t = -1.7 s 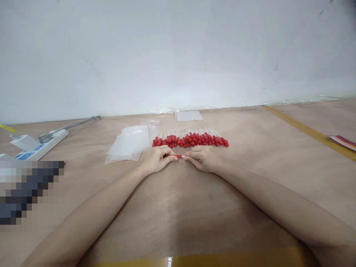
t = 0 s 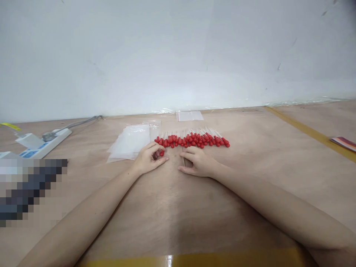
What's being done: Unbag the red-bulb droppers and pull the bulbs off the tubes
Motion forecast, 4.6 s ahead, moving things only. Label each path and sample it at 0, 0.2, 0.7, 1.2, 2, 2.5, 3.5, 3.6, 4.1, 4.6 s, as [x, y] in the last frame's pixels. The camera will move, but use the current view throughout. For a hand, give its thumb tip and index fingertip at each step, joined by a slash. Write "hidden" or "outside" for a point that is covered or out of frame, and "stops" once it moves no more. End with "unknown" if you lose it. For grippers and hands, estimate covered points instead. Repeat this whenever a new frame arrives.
red rubber bulb: hidden hidden [165, 141] [166, 144] [179, 158] [179, 162] [150, 150] [151, 151] [159, 152] [159, 153]
clear dropper tube: hidden hidden hidden [178, 140] [188, 159] [189, 162] [187, 150] [186, 151] [183, 159] [183, 157]
left hand: [168, 158]/[166, 152] [166, 156]/[165, 150] [174, 142]/[169, 139] [164, 148]/[165, 145] [180, 160]/[180, 159] [178, 162]/[175, 164] [157, 149]/[153, 149] [158, 150]/[154, 151] [157, 149]/[157, 148] [173, 138]/[166, 139]
right hand: [180, 169]/[179, 158] [179, 171]/[178, 157] [185, 159]/[183, 148] [200, 150]/[199, 136] [187, 161]/[185, 159] [189, 163]/[185, 162] [193, 154]/[190, 155] [191, 154]/[188, 156] [177, 168]/[180, 155] [189, 155]/[188, 152]

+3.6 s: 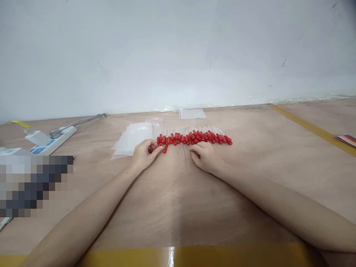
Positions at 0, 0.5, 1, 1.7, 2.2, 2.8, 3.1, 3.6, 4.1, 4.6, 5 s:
red rubber bulb: [154, 148] [161, 150] stops
clear dropper tube: [188, 148] [186, 156] [185, 154] hidden hidden hidden hidden hidden hidden hidden hidden
red rubber bulb: hidden hidden [166, 135] [173, 148] [178, 154] [178, 159] [178, 160] [178, 160] stops
clear dropper tube: hidden hidden hidden [185, 145] [188, 154] [187, 158] [188, 160] stops
left hand: [161, 147]/[157, 148] [160, 146]/[159, 145] [175, 136]/[169, 136] [169, 150]/[167, 150] [180, 158]/[181, 150] [179, 160]/[174, 161] [179, 162]/[174, 163] [175, 161]/[171, 166] [174, 160]/[170, 166] [181, 164]/[178, 164] [180, 163]/[175, 164]
right hand: [194, 151]/[190, 153] [180, 165]/[183, 152] [191, 152]/[191, 149] [192, 154]/[190, 140] [186, 156]/[184, 152] [186, 159]/[186, 159] [187, 160]/[185, 160] [190, 161]/[183, 163] [187, 162]/[184, 161] [185, 161]/[186, 162] [187, 162]/[187, 161]

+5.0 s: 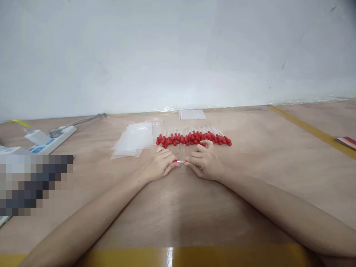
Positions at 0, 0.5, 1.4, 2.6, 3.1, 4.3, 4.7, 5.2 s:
red rubber bulb: [175, 162] [147, 143] [158, 150] [158, 150] [158, 150] [158, 150] hidden hidden
clear dropper tube: [185, 162] [199, 150] [183, 155] hidden hidden hidden hidden hidden
red rubber bulb: hidden hidden [159, 137] [173, 156] [175, 164] [155, 148] hidden hidden
red rubber bulb: hidden hidden hidden hidden hidden hidden [159, 138] [170, 152]
left hand: [179, 164]/[175, 164] [154, 147]/[157, 149] [159, 139]/[157, 139] [175, 160]/[173, 155] [178, 165]/[176, 167] [154, 142]/[150, 137] [167, 138]/[160, 143] [171, 154]/[166, 153]
right hand: [187, 162]/[187, 162] [200, 153]/[199, 155] [185, 167]/[185, 153] [187, 158]/[184, 153] [188, 164]/[186, 163] [187, 161]/[189, 157] [190, 155]/[190, 155] [192, 156]/[192, 141]

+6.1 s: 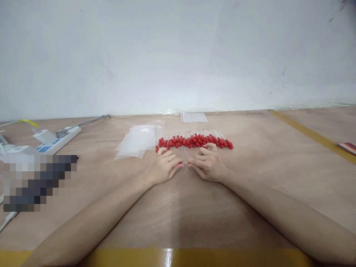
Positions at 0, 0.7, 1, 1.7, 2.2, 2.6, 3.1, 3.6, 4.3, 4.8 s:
red rubber bulb: [180, 165] [160, 152] [150, 145] hidden hidden hidden hidden hidden hidden hidden
clear dropper tube: [188, 165] [196, 155] [193, 150] hidden hidden hidden hidden hidden hidden hidden
red rubber bulb: hidden hidden hidden hidden [162, 140] [172, 152] [180, 161] [178, 166] [154, 147] [154, 147]
clear dropper tube: hidden hidden hidden hidden hidden [184, 152] [189, 162] [187, 166] [191, 153] [191, 156]
left hand: [182, 165]/[181, 164] [163, 153]/[164, 154] [153, 145]/[153, 138] [162, 137]/[155, 140] [159, 137]/[154, 140] [172, 155]/[169, 155] [182, 163]/[180, 161] [179, 166]/[176, 167] [157, 149]/[159, 150] [161, 143]/[157, 143]
right hand: [190, 165]/[189, 163] [200, 158]/[198, 157] [200, 154]/[195, 152] [190, 169]/[188, 155] [189, 170]/[188, 153] [191, 159]/[190, 144] [188, 161]/[187, 161] [189, 165]/[187, 164] [198, 156]/[194, 152] [195, 157]/[194, 157]

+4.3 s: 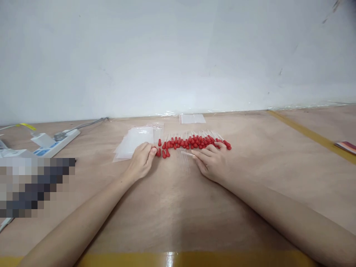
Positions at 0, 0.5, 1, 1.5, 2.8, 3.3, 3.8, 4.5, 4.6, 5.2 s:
red rubber bulb: hidden hidden [163, 145] [174, 157] [177, 164] [152, 152] [157, 147] hidden hidden hidden
clear dropper tube: hidden hidden hidden [186, 158] [185, 164] [195, 155] [192, 158] hidden hidden hidden
red rubber bulb: hidden hidden hidden hidden hidden hidden hidden [167, 144] [167, 144] [172, 158]
left hand: [155, 151]/[158, 152] [160, 145]/[156, 145] [161, 140]/[155, 143] [173, 157]/[172, 157] [179, 164]/[176, 164] [153, 148]/[154, 152] [163, 146]/[160, 146] [166, 144]/[162, 150] [166, 144]/[162, 150] [171, 160]/[174, 156]
right hand: [197, 157]/[192, 154] [193, 159]/[193, 159] [186, 171]/[187, 160] [191, 162]/[191, 146] [188, 163]/[187, 162] [199, 156]/[196, 155] [197, 157]/[196, 158] [188, 170]/[190, 161] [188, 169]/[190, 161] [191, 163]/[191, 149]

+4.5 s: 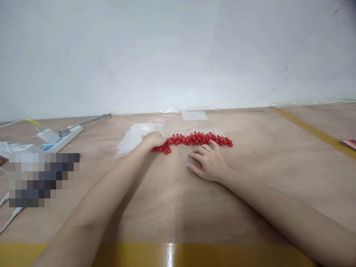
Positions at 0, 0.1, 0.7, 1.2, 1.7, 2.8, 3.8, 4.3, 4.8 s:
red rubber bulb: [168, 140] [168, 140] [173, 153] [180, 159] [179, 165] [179, 170] [159, 142] hidden hidden
clear dropper tube: hidden hidden [185, 153] [188, 159] [188, 165] [186, 170] [194, 148] hidden hidden
red-bulb dropper: hidden hidden hidden hidden hidden hidden hidden [169, 138] [164, 128]
left hand: [167, 140]/[163, 146] [167, 140]/[163, 146] [172, 155]/[174, 151] [182, 162]/[182, 159] [180, 168]/[178, 166] [180, 168]/[172, 176] [165, 142]/[162, 140] [170, 140]/[165, 141] [164, 132]/[161, 136]
right hand: [188, 165]/[190, 157] [189, 165]/[190, 157] [191, 159]/[192, 145] [189, 161]/[188, 159] [191, 167]/[190, 165] [189, 170]/[190, 169] [200, 152]/[198, 152] [190, 164]/[193, 155] [200, 150]/[201, 144]

